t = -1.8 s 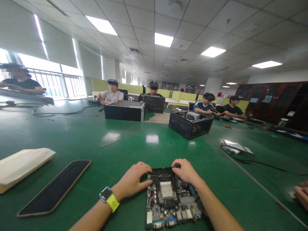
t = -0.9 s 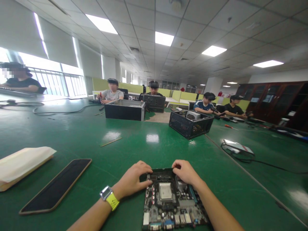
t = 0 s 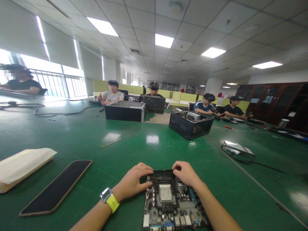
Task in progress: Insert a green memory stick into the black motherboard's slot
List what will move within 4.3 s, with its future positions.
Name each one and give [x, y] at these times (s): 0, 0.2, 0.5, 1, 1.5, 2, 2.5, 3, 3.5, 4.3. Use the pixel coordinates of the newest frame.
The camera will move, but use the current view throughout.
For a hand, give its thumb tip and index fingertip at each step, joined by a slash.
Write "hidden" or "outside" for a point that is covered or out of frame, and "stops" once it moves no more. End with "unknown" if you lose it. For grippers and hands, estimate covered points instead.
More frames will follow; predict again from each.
black motherboard: [171, 198] [171, 198] [171, 198] [171, 198] [171, 198] [171, 198] [171, 198] [176, 196] [190, 174] [175, 191]
green memory stick: [163, 171] [163, 171] [163, 171] [163, 172] [162, 172] [162, 171] [162, 171] [163, 172] [178, 158] [163, 168]
left hand: [152, 184]/[156, 175] [152, 184]/[156, 175] [152, 185]/[155, 175] [152, 184]/[155, 175] [151, 183]/[150, 173] [152, 183]/[153, 175] [151, 183]/[153, 174] [150, 175]/[152, 170] [148, 172]/[150, 169] [153, 185]/[156, 173]
right hand: [176, 171]/[174, 172] [176, 171]/[173, 172] [176, 171]/[173, 172] [176, 172]/[173, 172] [176, 172]/[173, 172] [174, 171]/[172, 172] [173, 172]/[171, 172] [149, 201]/[154, 196] [167, 185]/[168, 185] [167, 174]/[165, 170]

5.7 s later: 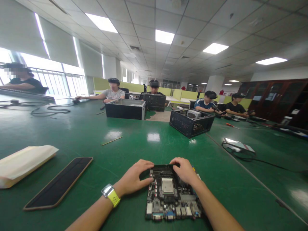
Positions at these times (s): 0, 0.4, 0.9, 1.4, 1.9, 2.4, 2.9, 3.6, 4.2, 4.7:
black motherboard: [174, 190] [174, 190] [174, 190] [178, 188] [205, 161] [172, 188] [172, 193] stops
green memory stick: [164, 166] [164, 167] [164, 166] [165, 168] [193, 149] [163, 167] stops
left hand: [153, 180]/[157, 167] [153, 179]/[157, 168] [153, 180]/[157, 168] [148, 169]/[150, 166] [149, 169]/[152, 165] [153, 179]/[156, 168] [152, 181]/[156, 170] [152, 181]/[157, 166] stops
right hand: [175, 167]/[170, 166] [175, 167]/[169, 166] [175, 163]/[171, 162] [146, 208]/[149, 205] [188, 163]/[189, 165] [170, 167]/[167, 164] [177, 168]/[175, 169] stops

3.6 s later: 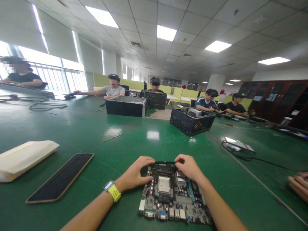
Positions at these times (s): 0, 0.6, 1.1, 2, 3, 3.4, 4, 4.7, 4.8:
black motherboard: [172, 190] [172, 190] [171, 190] [172, 190] [175, 190] [202, 162] [172, 185] [172, 194] [171, 194]
green memory stick: [165, 163] [165, 163] [165, 163] [164, 164] [164, 165] [191, 148] [164, 164] stops
left hand: [153, 178]/[157, 163] [153, 178]/[157, 162] [152, 178]/[157, 162] [152, 179]/[156, 164] [147, 160]/[149, 156] [147, 162]/[149, 159] [154, 176]/[157, 172] [152, 173]/[155, 167] [152, 173]/[156, 166]
right hand: [178, 164]/[175, 165] [178, 165]/[175, 166] [177, 165]/[175, 166] [178, 167]/[175, 167] [140, 208]/[145, 205] [183, 165]/[183, 167] [173, 162]/[171, 158] [175, 165]/[173, 166] [176, 165]/[174, 166]

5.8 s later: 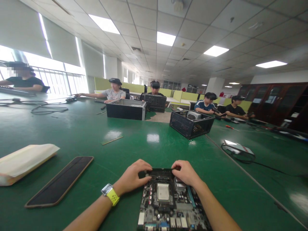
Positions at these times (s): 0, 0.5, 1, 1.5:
black motherboard: [170, 198] [171, 198] [171, 196] [195, 168]
green memory stick: [162, 170] [162, 171] [161, 171] [183, 155]
left hand: [150, 178]/[154, 172] [150, 177]/[153, 173] [147, 169]/[150, 169] [148, 171]/[151, 170]
right hand: [175, 171]/[172, 172] [175, 171]/[171, 170] outside/[142, 219] [174, 183]/[176, 181]

